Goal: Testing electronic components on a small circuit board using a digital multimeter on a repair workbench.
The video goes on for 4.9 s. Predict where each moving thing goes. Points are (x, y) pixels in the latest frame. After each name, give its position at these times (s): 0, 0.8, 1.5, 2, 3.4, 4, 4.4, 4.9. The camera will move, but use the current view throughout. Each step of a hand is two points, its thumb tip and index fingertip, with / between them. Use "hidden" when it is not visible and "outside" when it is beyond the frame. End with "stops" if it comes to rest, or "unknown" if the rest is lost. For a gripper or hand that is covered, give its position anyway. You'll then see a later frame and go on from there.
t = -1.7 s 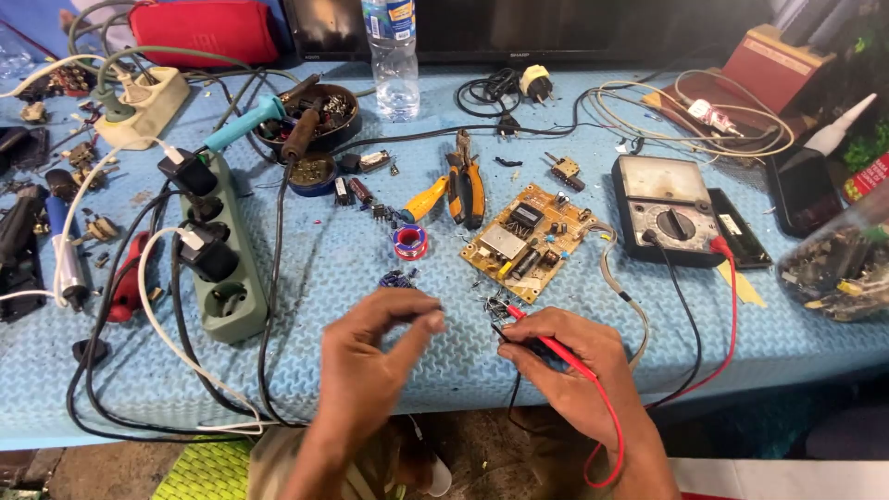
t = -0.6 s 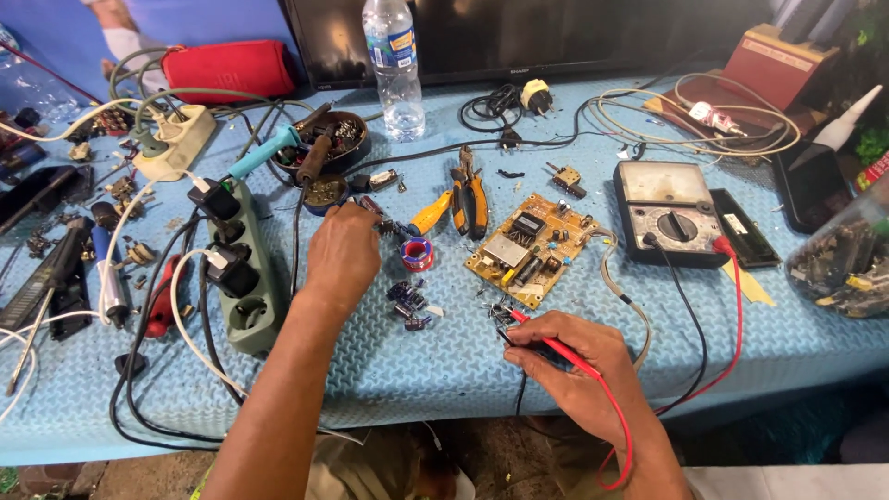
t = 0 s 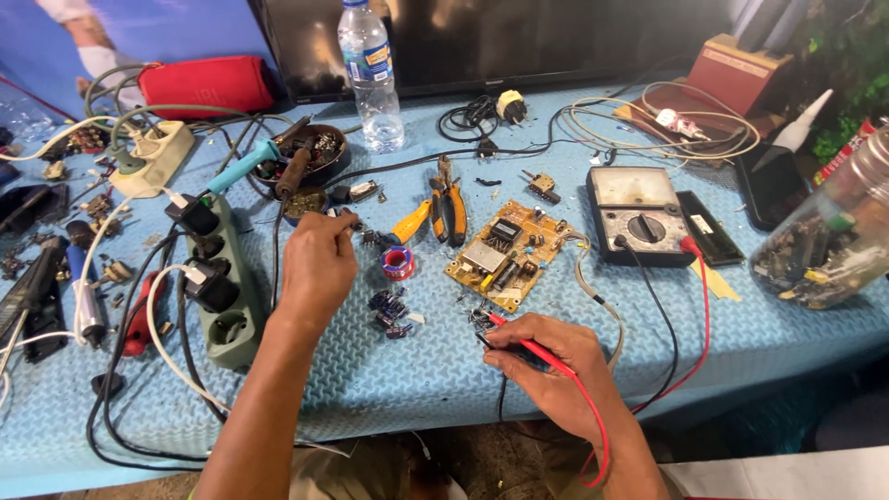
tiny black electronic component: (350, 225) (431, 307) (481, 337) stops
left hand: (345, 233)/(352, 215) (431, 313)/(429, 303) (480, 342)/(480, 337) (478, 348)/(483, 333) (471, 342)/(476, 330) (469, 345)/(476, 322) (472, 347)/(477, 329) (476, 351)/(477, 336)

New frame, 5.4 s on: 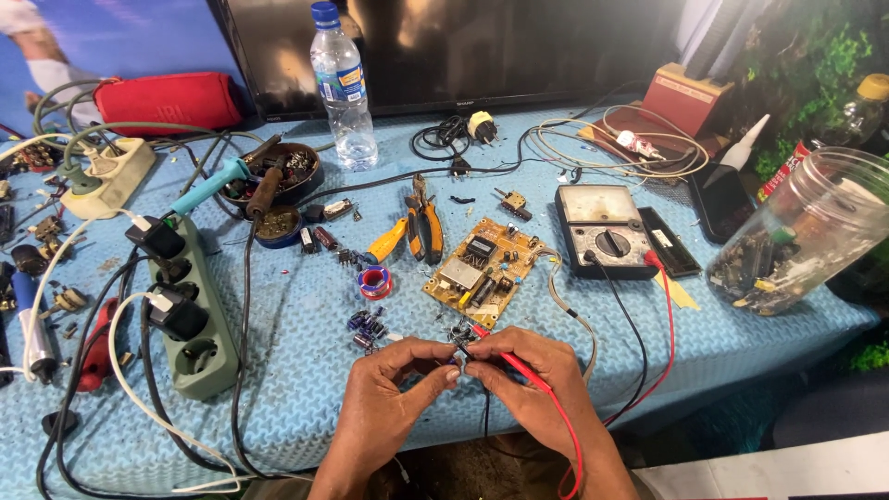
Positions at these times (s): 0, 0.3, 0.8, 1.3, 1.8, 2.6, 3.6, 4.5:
red multimeter probe: (513, 361) (513, 360) (513, 361) (509, 363) (507, 366) (505, 365) (512, 376) (509, 379)

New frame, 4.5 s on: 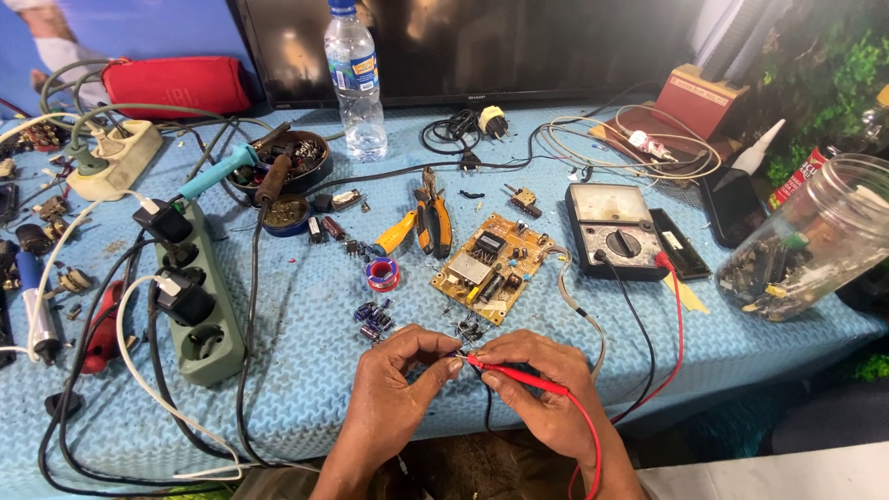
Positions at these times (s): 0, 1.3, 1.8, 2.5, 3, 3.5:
right hand: (482, 375)/(475, 361) (484, 374)/(476, 362) (484, 375)/(476, 363) (484, 374)/(476, 364) (496, 370)/(479, 360) (464, 381)/(466, 360)

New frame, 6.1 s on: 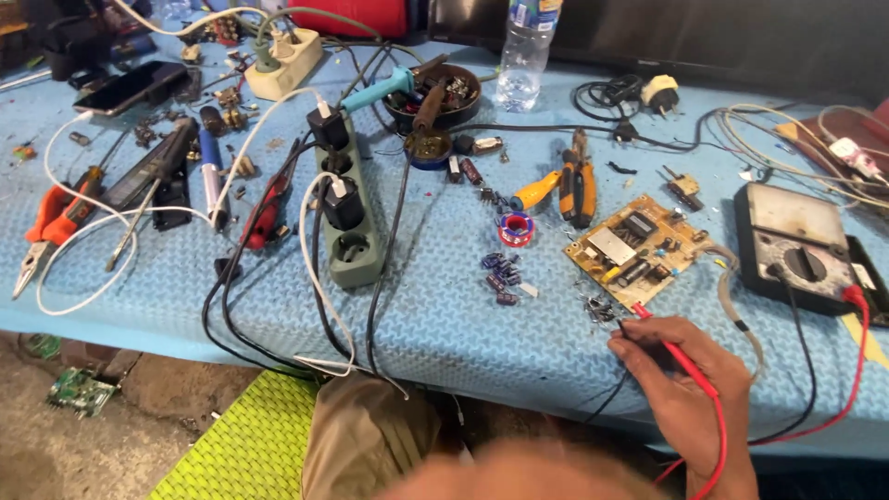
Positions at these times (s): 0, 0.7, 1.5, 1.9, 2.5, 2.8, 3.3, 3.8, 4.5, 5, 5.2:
black multimeter test lead: (622, 332) (621, 331) (623, 332) (625, 334) (631, 334) (634, 335) (631, 335) (628, 337) (620, 340) (620, 350) (616, 352)
tiny black electronic component: hidden hidden hidden (497, 221) (573, 270) (589, 303) (598, 311) (611, 329) (614, 333) (610, 332) (605, 331)
left hand: (633, 439)/(617, 457) (525, 231)/(533, 221) (494, 220)/(492, 222) (491, 226)/(487, 229) (567, 280)/(576, 267) (587, 311)/(588, 301) (593, 322)/(601, 308) (601, 340)/(608, 325) (603, 343)/(613, 332) stops
right hand: (615, 343)/(625, 330) (613, 342)/(622, 328) (615, 344)/(622, 330) (616, 346)/(625, 330) (621, 344)/(628, 329) (622, 346)/(629, 330) (619, 347)/(628, 331) (619, 347)/(629, 335) (615, 352)/(626, 339) (612, 360)/(627, 339) (649, 347)/(634, 325)

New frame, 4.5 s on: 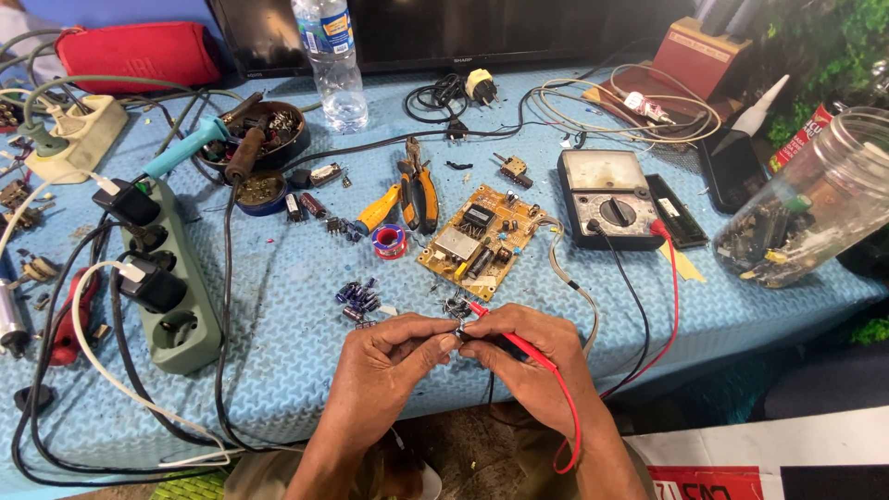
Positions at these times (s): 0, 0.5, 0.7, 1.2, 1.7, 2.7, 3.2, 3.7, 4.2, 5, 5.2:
right hand: (462, 349)/(466, 335) (459, 358)/(465, 335) (486, 336)/(468, 320) (477, 349)/(470, 332) stops

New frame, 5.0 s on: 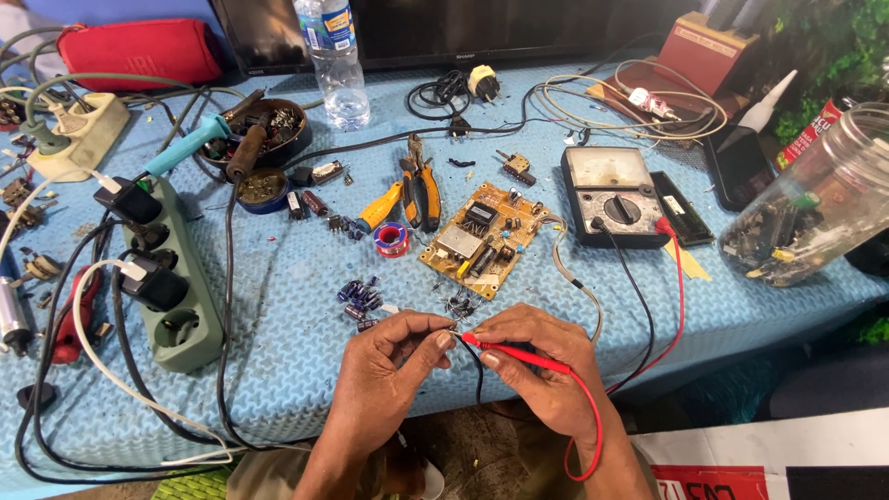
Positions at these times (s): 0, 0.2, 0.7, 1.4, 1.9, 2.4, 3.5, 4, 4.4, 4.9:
red multimeter probe: (517, 353) (517, 353) (517, 354) (517, 354) (519, 353) (518, 353) hidden hidden (643, 439) (513, 358)

